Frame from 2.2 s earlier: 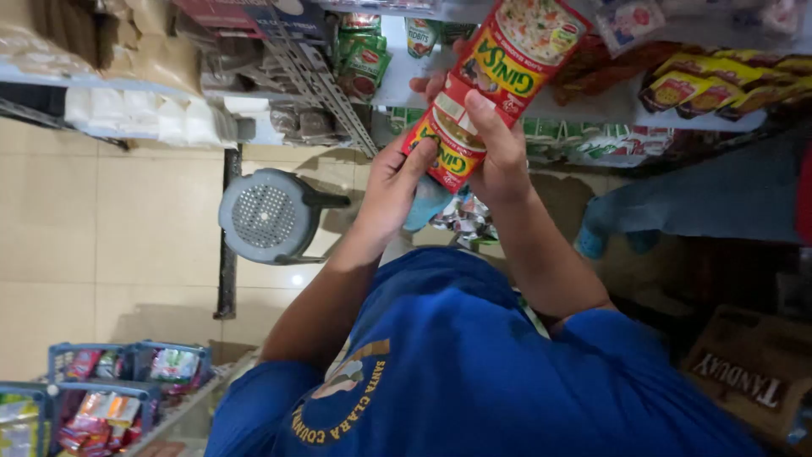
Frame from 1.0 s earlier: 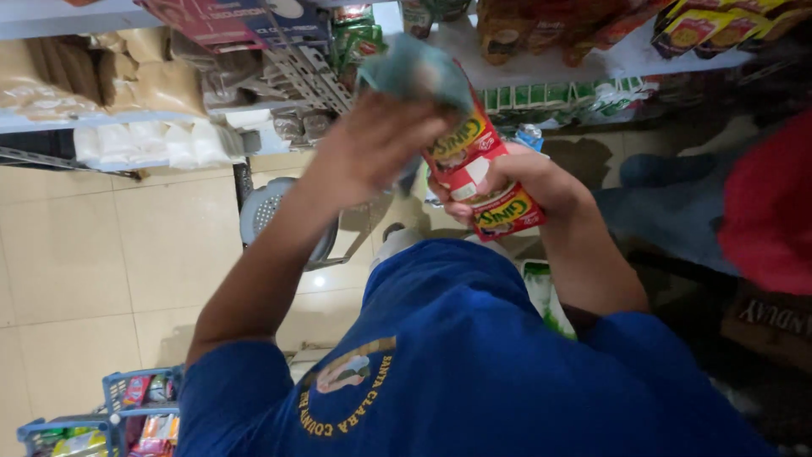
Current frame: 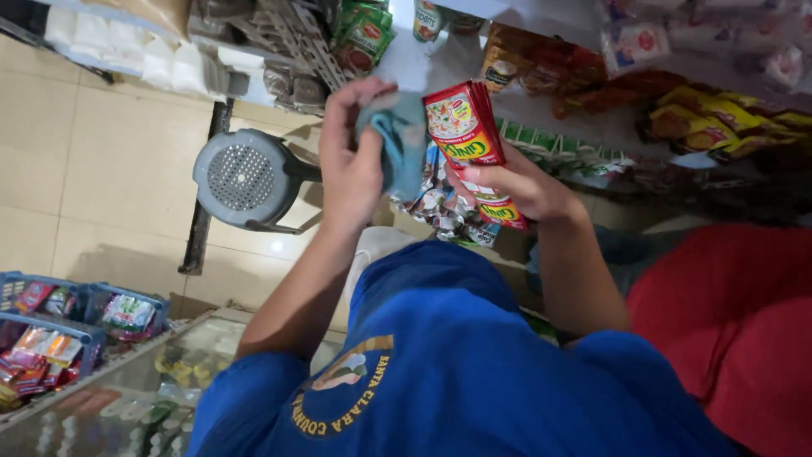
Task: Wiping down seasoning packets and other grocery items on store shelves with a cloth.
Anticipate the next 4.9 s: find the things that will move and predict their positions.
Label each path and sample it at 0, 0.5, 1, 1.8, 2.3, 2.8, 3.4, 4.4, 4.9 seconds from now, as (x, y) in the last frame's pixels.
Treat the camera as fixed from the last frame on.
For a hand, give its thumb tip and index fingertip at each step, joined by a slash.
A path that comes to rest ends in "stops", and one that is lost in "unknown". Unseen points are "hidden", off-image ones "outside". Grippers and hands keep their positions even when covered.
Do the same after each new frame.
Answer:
red Ginisa seasoning packets: (475, 157) (431, 152) (376, 149) (445, 168) (501, 174) (518, 162) (503, 153) (455, 126) (569, 139)
teal cleaning cloth: (397, 140) (358, 128) (324, 134) (397, 136) (439, 182) (456, 232) (483, 194) (437, 131) (540, 168)
left hand: (375, 134)/(373, 83) (360, 129)/(372, 108) (306, 148)/(324, 130) (390, 157)/(413, 139) (441, 186)/(473, 129) (461, 228)/(481, 210) (478, 209)/(503, 195) (431, 171)/(463, 164) (518, 225)/(551, 216)
right hand: (472, 179)/(448, 169) (434, 158)/(414, 137) (379, 124)/(358, 139) (455, 161)/(433, 149) (526, 178)/(482, 151) (574, 150)/(507, 129) (547, 142)/(479, 121) (496, 123)/(443, 120) (599, 158)/(548, 133)

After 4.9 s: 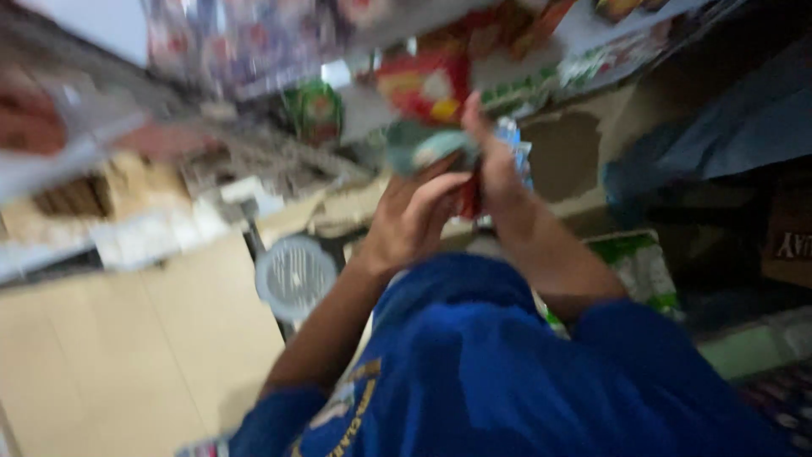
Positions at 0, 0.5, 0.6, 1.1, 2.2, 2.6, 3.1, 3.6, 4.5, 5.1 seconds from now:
red Ginisa seasoning packets: (438, 108) (543, 96) (547, 95) (519, 124) (401, 232) (430, 213) (465, 177) (503, 164) (527, 164) (520, 171)
teal cleaning cloth: (429, 147) (523, 157) (533, 155) (490, 170) (338, 219) (364, 194) (416, 220) (479, 210) (515, 196) (514, 177)
left hand: (450, 200)/(463, 178) (545, 206)/(575, 176) (545, 197)/(574, 176) (484, 201)/(491, 174) (315, 222)/(313, 194) (374, 236)/(382, 221) (384, 228)/(381, 213) (458, 213)/(464, 195) (504, 185)/(496, 175) (536, 190)/(527, 158)
right hand: (471, 104)/(420, 115) (594, 57)/(509, 50) (602, 56)/(509, 46) (545, 76)/(469, 90) (427, 195)/(379, 200) (455, 175)/(398, 181) (474, 180)/(437, 160) (513, 159)/(475, 127) (533, 143)/(485, 142) (552, 116)/(481, 129)

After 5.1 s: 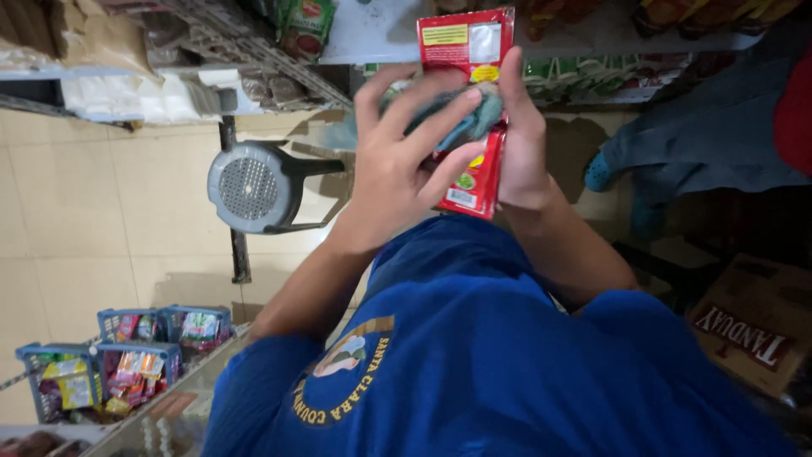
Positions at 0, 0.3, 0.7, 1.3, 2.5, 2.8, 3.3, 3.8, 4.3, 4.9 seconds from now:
red Ginisa seasoning packets: (469, 114) (467, 109) (451, 102) (425, 97) (359, 168) (390, 157) (447, 122) (512, 98) (477, 156) (449, 156)
teal cleaning cloth: (457, 114) (464, 127) (445, 127) (428, 169) (306, 33) (320, 102) (430, 158) (492, 188) (469, 122) (403, 95)
left hand: (476, 138)/(476, 97) (455, 151)/(466, 109) (449, 151)/(456, 115) (425, 179)/(439, 158) (316, 61)/(297, 34) (321, 110)/(318, 76) (415, 165)/(435, 144) (477, 208)/(502, 185) (455, 126)/(463, 99) (401, 124)/(406, 97)
right hand: (521, 61)/(446, 49) (509, 61)/(432, 62) (497, 52)/(423, 63) (475, 44)/(401, 45) (394, 102)/(341, 108) (429, 97)/(365, 97) (473, 85)/(406, 79) (579, 36)/(490, 14) (491, 96)/(442, 99) (466, 93)/(427, 96)

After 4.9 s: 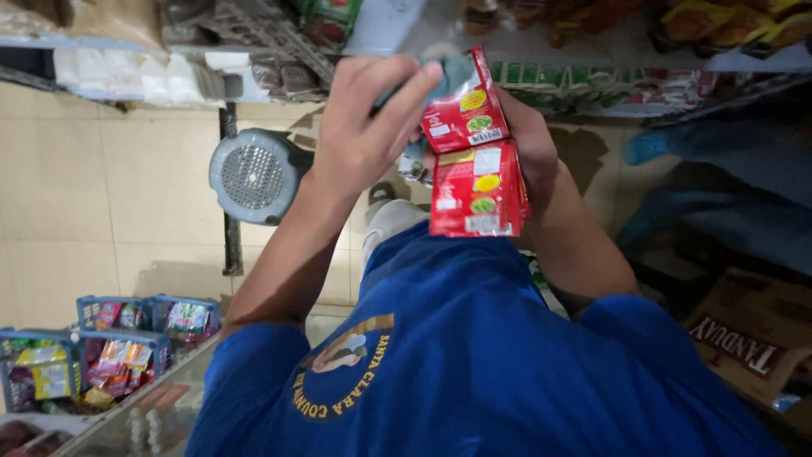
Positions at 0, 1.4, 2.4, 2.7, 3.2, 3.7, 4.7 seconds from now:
red Ginisa seasoning packets: (472, 142) (372, 151) (490, 105) (543, 66) (514, 108) (478, 121) (509, 109)
teal cleaning cloth: (438, 72) (359, 119) (492, 98) (422, 119) (433, 127) (496, 105) (400, 59)
left hand: (431, 103)/(442, 73) (341, 112)/(339, 81) (476, 129)/(494, 96) (436, 110)/(434, 86) (425, 102)/(424, 89) (482, 108)/(492, 90) (402, 50)/(400, 35)
right hand: (493, 78)/(454, 79) (404, 65)/(359, 60) (553, 2)/(445, 24) outside (535, 91)/(495, 84) (488, 113)/(485, 75) (545, 119)/(532, 76)

